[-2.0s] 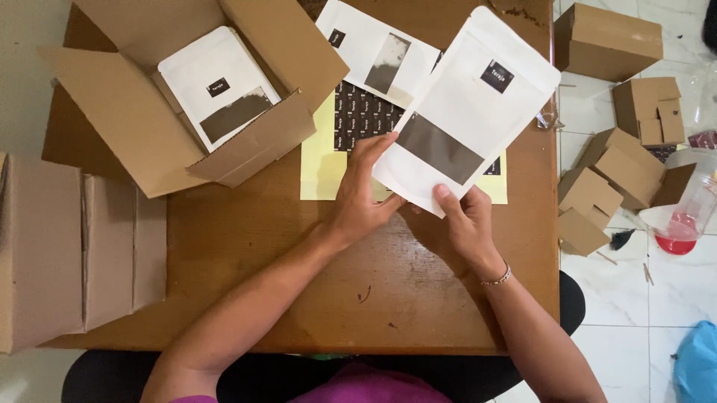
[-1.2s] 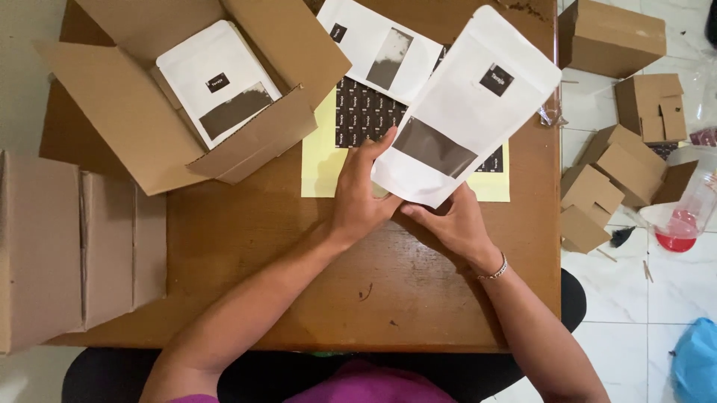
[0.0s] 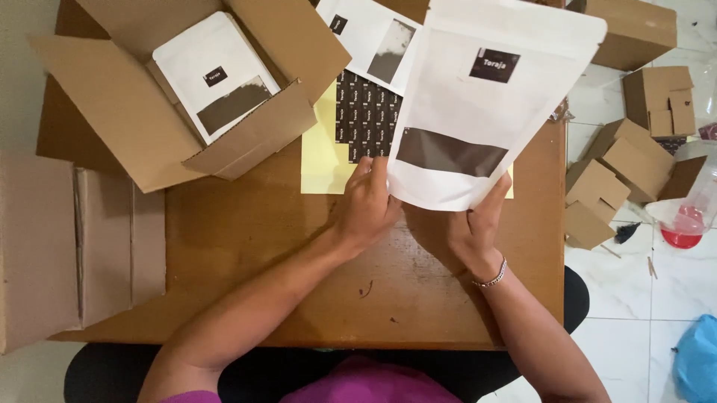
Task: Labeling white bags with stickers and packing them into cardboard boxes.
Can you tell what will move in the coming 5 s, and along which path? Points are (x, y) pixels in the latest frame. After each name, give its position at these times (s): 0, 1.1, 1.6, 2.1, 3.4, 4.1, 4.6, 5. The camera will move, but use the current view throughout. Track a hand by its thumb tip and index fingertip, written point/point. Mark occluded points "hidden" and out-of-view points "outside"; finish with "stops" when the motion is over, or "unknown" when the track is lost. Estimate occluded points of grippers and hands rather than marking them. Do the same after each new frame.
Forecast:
white pouch with window and black label: (476, 109) (488, 134) (502, 88) (407, 95) (437, 120) (432, 99) (433, 128) (422, 138)
left hand: (398, 186)/(397, 170) (389, 154)/(388, 124) (403, 169)/(414, 128) (386, 141)/(383, 125) (397, 156)/(394, 175) (386, 141)/(387, 141) (393, 140)/(400, 149) (405, 142)/(397, 167)
right hand: (466, 185)/(495, 151) (457, 191)/(448, 182) (485, 155)/(483, 149) (438, 142)/(440, 162) (458, 156)/(448, 166) (428, 155)/(437, 160) (453, 158)/(446, 164) (434, 156)/(434, 155)

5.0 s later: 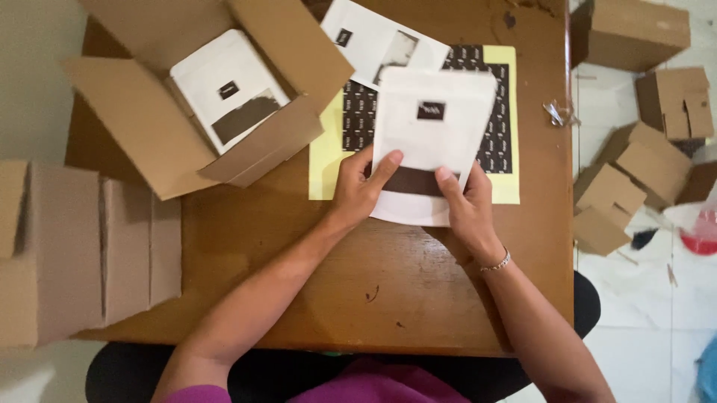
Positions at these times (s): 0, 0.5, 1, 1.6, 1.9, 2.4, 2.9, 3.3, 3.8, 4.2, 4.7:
white pouch with window and black label: (426, 147) (476, 82) (487, 105) (425, 112) (420, 113) (418, 107) (415, 107) (421, 122) (419, 115) (428, 113) (430, 119)
left hand: (408, 151)/(401, 174) (377, 143)/(401, 129) (393, 159)/(394, 155) (388, 158)/(391, 134) (390, 162)/(375, 115) (393, 153)/(379, 117) (378, 139)/(374, 123) (410, 160)/(403, 134) (400, 148)/(398, 137) (404, 152)/(403, 133) (402, 153)/(405, 142)
right hand: (438, 164)/(438, 163) (459, 146)/(494, 119) (454, 152)/(458, 151) (449, 152)/(447, 168) (446, 158)/(451, 175) (445, 160)/(449, 177) (434, 137)/(439, 129) (444, 148)/(444, 156) (422, 153)/(427, 162) stops

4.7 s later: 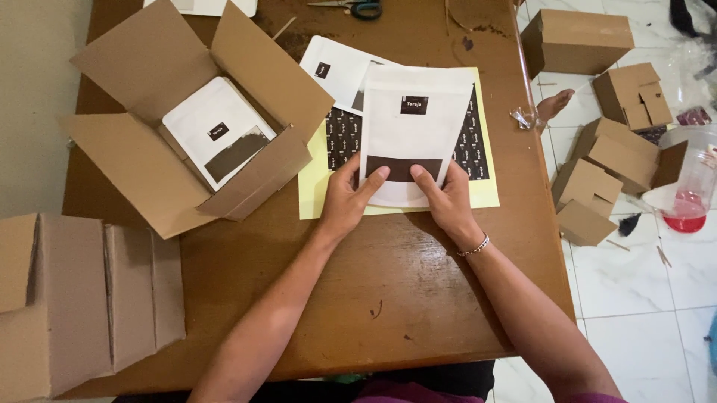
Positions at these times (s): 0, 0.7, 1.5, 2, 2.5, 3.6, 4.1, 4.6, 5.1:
white pouch with window and black label: (411, 137) (405, 136) (408, 149) (412, 132) (403, 173) (395, 212) (391, 207) (391, 227) (382, 229)
left hand: (390, 171)/(391, 160) (385, 167)/(384, 154) (391, 173)/(390, 164) (391, 175)/(386, 156) (383, 171)/(387, 163) (362, 186)/(360, 163) (285, 328)/(290, 309) (165, 347)/(124, 340) (104, 373)/(103, 374)
right hand: (412, 167)/(417, 172) (428, 160)/(422, 172) (429, 168)/(423, 181) (421, 167)/(419, 176) (408, 173)/(409, 188) (446, 158)/(436, 180) (418, 170)/(427, 184) (416, 189)/(420, 200) (403, 181)/(423, 199)

